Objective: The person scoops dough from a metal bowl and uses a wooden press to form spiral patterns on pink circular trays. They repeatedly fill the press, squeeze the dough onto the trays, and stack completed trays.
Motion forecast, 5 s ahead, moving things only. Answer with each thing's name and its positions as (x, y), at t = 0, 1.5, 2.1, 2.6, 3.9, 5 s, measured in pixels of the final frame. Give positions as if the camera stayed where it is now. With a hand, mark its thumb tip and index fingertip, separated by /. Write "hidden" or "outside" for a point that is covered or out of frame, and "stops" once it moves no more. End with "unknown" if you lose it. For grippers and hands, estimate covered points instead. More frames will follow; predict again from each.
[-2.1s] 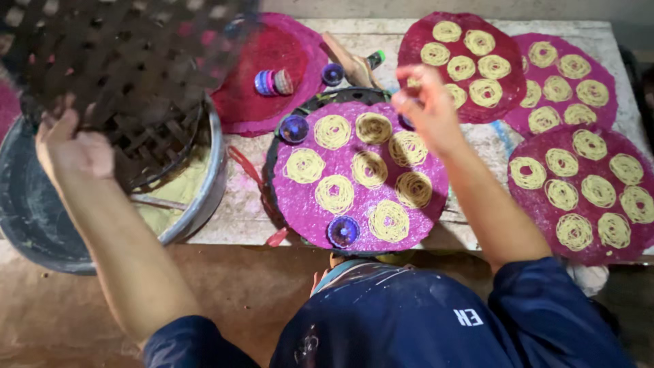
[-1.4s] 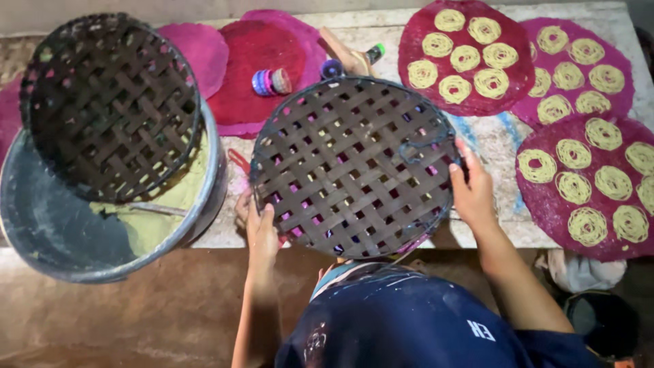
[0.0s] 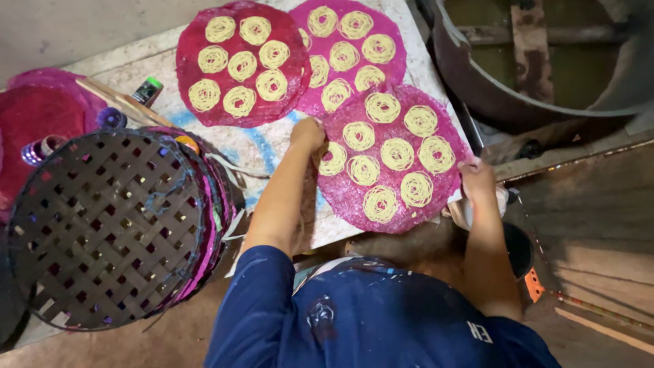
magenta mesh mat with nine dough spirals: (393, 158) (100, 226) (110, 219) stops
grey plastic cap: outside outside outside hidden outside (19, 249)
reddish-brown plastic cap: outside outside outside hidden outside (108, 304)
blue-violet plastic cap: (34, 153) (34, 153) (34, 153) (28, 162) (9, 164) (9, 164)
left hand: (321, 125)/(316, 127) outside outside outside outside outside
right hand: (455, 157)/(458, 156) (115, 150)/(121, 144) (9, 163)/(3, 141) (43, 170)/(40, 147) outside (36, 340)/outside

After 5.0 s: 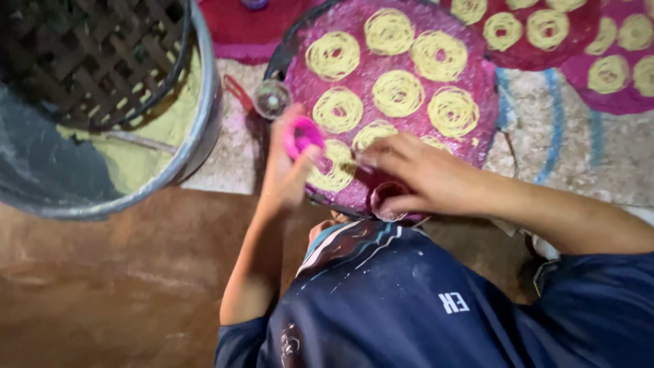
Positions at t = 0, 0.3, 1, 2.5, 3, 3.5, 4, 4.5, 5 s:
dark open-lattice woven tray: (87, 41) (87, 41) (87, 41) (87, 41) (88, 43) outside (386, 82) (371, 120) (394, 201)
pink plastic cap: (304, 139) (409, 140) (478, 39) (484, 80) (484, 80) (484, 80) hidden hidden hidden
left hand: (316, 150)/(301, 106) (393, 156)/(389, 106) (96, 113)/(65, 103) (102, 115)/(98, 126) (117, 99)/(122, 102) (34, 88)/(20, 82) (271, 158)/(259, 127) (289, 186)/(272, 170) (267, 170)/(242, 162)
right hand: (383, 215)/(360, 154) (406, 128)/(398, 123) (490, 30)/(491, 14) (474, 279)/(438, 270) (492, 268)/(460, 262) (521, 238)/(491, 223) (519, 95)/(502, 82) (481, 136)/(491, 130) (507, 134)/(511, 131)

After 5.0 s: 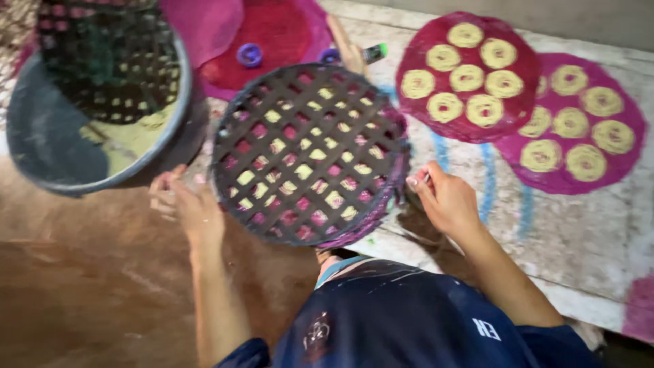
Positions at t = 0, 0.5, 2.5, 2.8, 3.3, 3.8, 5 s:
red mesh mat with eight dough spirals: (467, 78) (493, 82) (374, 83) (336, 151) (337, 142) stops
blue-violet plastic cap: (249, 55) (249, 55) (249, 55) (249, 55) (249, 55) (265, 35) (350, 21)
left hand: (202, 178)/(182, 168) (453, 57)/(448, 45) (244, 97)/(244, 93) (241, 164)/(241, 160) (201, 134)/(198, 126) (248, 50)/(251, 21) (333, 41)/outside
right hand: (412, 180)/(422, 180) (584, 69)/(584, 72) outside (393, 72)/(390, 76) (400, 84)/(401, 79) (426, 113)/(428, 100) (374, 131)/(387, 116)

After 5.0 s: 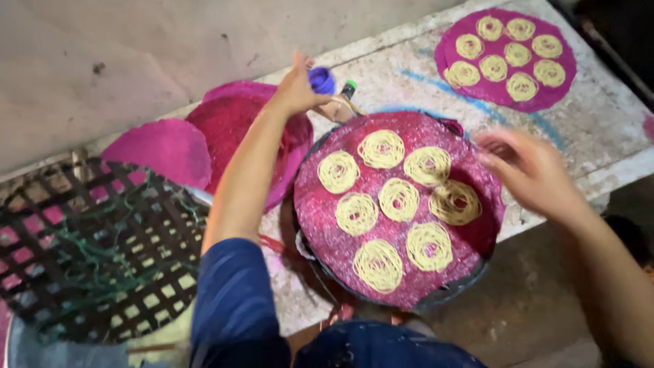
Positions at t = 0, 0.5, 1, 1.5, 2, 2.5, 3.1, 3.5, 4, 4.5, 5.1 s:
dark woven tray with green twine: (97, 250) (97, 250) (97, 250) (97, 250) (97, 250) (97, 250) (118, 254) (110, 226) (504, 67) outside (649, 140)
bright pink mesh mat with nine dough spirals: (506, 58) (506, 58) (506, 58) (506, 58) (506, 58) (506, 58) (506, 58) (506, 58) (506, 58) (537, 41) (518, 39)
blue-violet plastic cap: (320, 79) (369, 104) (351, 94) (477, 171) (479, 241) stops
blue plastic cap: hidden (369, 116) (353, 103) stops
dark blue plastic cap: (324, 87) (368, 128) (315, 226) (322, 237) (326, 230) stops
left hand: (331, 104)/(312, 59) (387, 148)/(371, 94) (350, 242)/(288, 208) (365, 257)/(316, 219) (341, 256)/(309, 240) (317, 326)/(287, 329) (119, 330)/(117, 342) (46, 321)/(44, 317) (417, 68)/(407, 60) (559, 105)/(555, 99) (556, 75)/(554, 69)
right hand: (481, 160)/(478, 140) (381, 99)/(373, 94) (363, 86)/(361, 86) (488, 159)/(476, 154) (524, 209)/(507, 199) (561, 83)/(556, 84) (546, 127)/(535, 128) (581, 149)/(562, 143) outside outside outside

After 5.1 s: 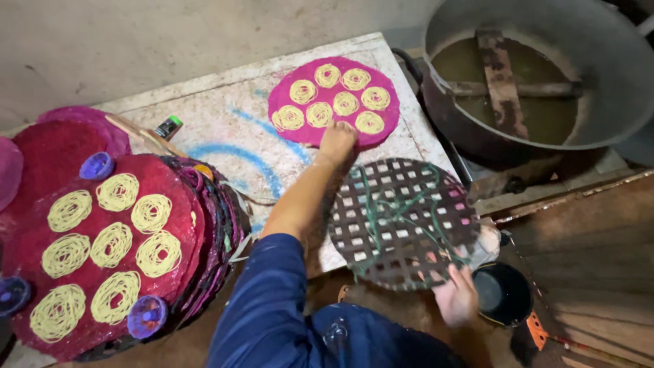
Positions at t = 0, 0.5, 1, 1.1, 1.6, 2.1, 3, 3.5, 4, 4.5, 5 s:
dark woven tray with green twine: (404, 223) (368, 202) (339, 219) (313, 213) hidden hidden hidden hidden hidden hidden hidden
bright pink mesh mat with nine dough spirals: (333, 103) (346, 150) (342, 155) (317, 146) (116, 204) (37, 278) (69, 282) (123, 256) stops
white string handle: (213, 270) (213, 270) (213, 270) (213, 270) (213, 270) (213, 270) (213, 270) (253, 243) (267, 232) (263, 233) (215, 214)
left hand: (350, 143)/(349, 137) (360, 202)/(360, 188) (260, 241)/(256, 225) (174, 249)/(163, 231) outside outside outside outside/(33, 354) (18, 343)/(48, 333) outside outside
right hand: (450, 267)/(452, 244) (388, 215)/(397, 195) (390, 208)/(386, 185) (379, 204)/(372, 179) (208, 222)/(192, 202) (155, 248)/(137, 232) (162, 250)/(158, 236) (247, 251)/(255, 226) (256, 224)/(262, 225) (245, 191)/(241, 191) (192, 186)/(188, 193)

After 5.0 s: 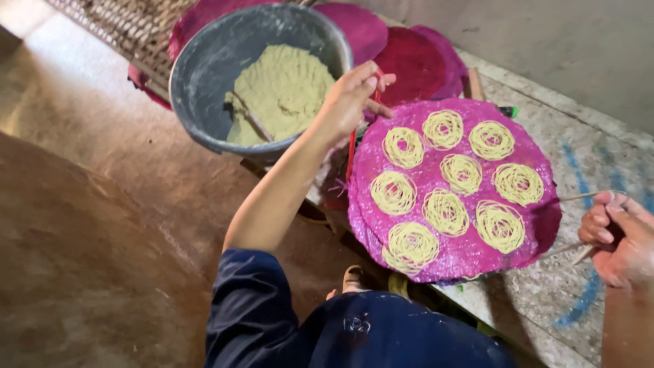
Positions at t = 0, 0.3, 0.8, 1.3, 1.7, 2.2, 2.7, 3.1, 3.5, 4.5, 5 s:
bright pink mesh mat with nine dough spirals: (453, 189) (514, 206) outside outside outside outside outside stops
red string handle: (356, 133) (417, 131) outside outside outside outside outside outside outside outside outside
white string handle: (582, 240) outside outside outside outside outside outside stops
left hand: (375, 72)/(382, 86) (496, 25)/(501, 34) outside outside outside outside outside outside outside outside outside
right hand: (610, 210)/(602, 212) outside unknown

